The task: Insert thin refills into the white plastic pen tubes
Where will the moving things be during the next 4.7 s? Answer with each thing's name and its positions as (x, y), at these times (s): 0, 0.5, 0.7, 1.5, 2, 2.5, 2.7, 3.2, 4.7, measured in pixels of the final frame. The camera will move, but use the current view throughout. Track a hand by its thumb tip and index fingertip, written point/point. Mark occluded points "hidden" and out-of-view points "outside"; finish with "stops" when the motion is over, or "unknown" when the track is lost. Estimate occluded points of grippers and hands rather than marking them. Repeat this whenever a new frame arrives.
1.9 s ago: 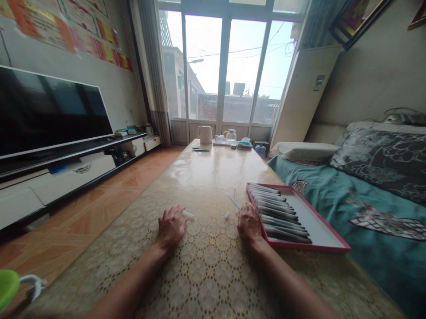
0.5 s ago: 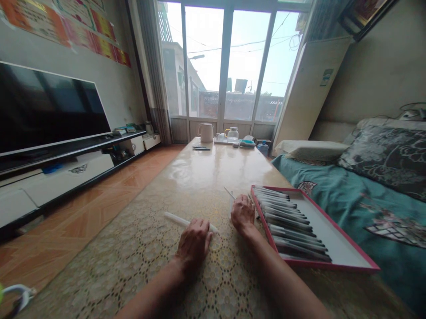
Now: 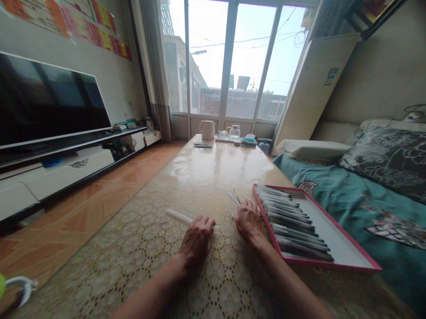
white plastic pen: (234, 201) (240, 204) (235, 199) (224, 214) (221, 218) (218, 224) (217, 225) (219, 227) (296, 216)
translucent pen cap: (216, 229) (209, 224) (206, 222) (196, 215) (200, 216) (204, 221) (205, 222) (208, 223) hidden
left hand: (209, 231)/(216, 230) (208, 231)/(214, 228) (208, 229)/(214, 226) (196, 210)/(196, 216) (202, 211)/(199, 216) (207, 214)/(205, 225) (209, 216)/(207, 229) (212, 218)/(209, 227) (198, 208)/(197, 208)
right hand: (243, 209)/(242, 206) (248, 207)/(245, 207) (241, 207)/(238, 208) (233, 221)/(229, 218) (233, 225)/(227, 223) (228, 230)/(226, 232) (229, 232)/(230, 237) (227, 232)/(230, 245) (304, 220)/(299, 217)

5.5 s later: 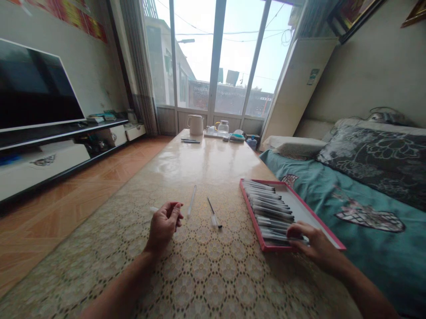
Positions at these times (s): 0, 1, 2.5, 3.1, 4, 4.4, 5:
white plastic pen tube: (156, 211) (162, 221) (169, 208) (174, 209) (173, 205) (179, 208) (187, 212)
thin dark pen refill: (211, 206) (211, 206) (207, 214) (202, 216) hidden hidden hidden
small black pen end plug: (220, 227) (220, 227) (220, 227) (220, 227) (220, 227) (219, 226) (210, 218)
left hand: (182, 205)/(183, 206) (159, 219)/(163, 217) (173, 206)/(173, 209) (180, 207)/(180, 209) (175, 206)/(176, 205) (185, 211)/(184, 209) (193, 213)/(191, 212)
right hand: (291, 240)/(288, 240) (224, 218)/(222, 218) (216, 217)/(218, 225) (213, 219)/(215, 224) (226, 223)/(224, 224) (220, 228)/(219, 229) (211, 219)/(212, 220)

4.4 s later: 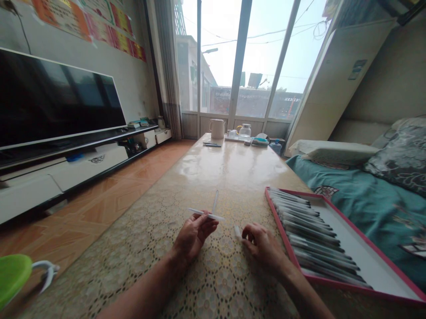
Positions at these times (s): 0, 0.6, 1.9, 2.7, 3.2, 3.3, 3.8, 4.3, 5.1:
white plastic pen tube: (206, 214) (214, 220) (215, 220) (215, 221) (215, 220) (215, 220) (216, 220) (216, 221) (242, 206)
small black pen end plug: (244, 237) (236, 227) (236, 227) (237, 228) (236, 227) (235, 226) (236, 228) (236, 229) hidden
left hand: (209, 215)/(208, 214) (217, 219)/(215, 218) (218, 220)/(218, 219) (219, 221)/(219, 220) (220, 220)/(219, 219) (219, 220)/(218, 218) (219, 221)/(219, 219) (220, 222)/(220, 220) (232, 246)/(249, 235)
right hand: (245, 239)/(244, 241) (236, 229)/(238, 230) (236, 225)/(236, 239) (237, 225)/(237, 242) (237, 226)/(235, 237) (236, 227)/(234, 233) (237, 225)/(234, 237) (236, 227)/(238, 243) (253, 217)/(250, 222)

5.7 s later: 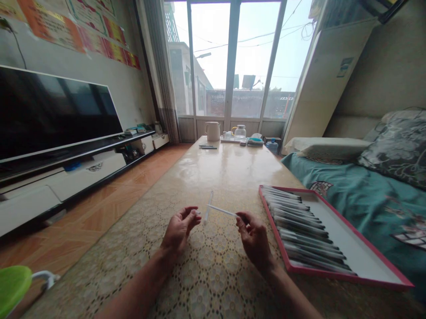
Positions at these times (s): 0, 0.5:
white plastic pen tube: (224, 212) (214, 217)

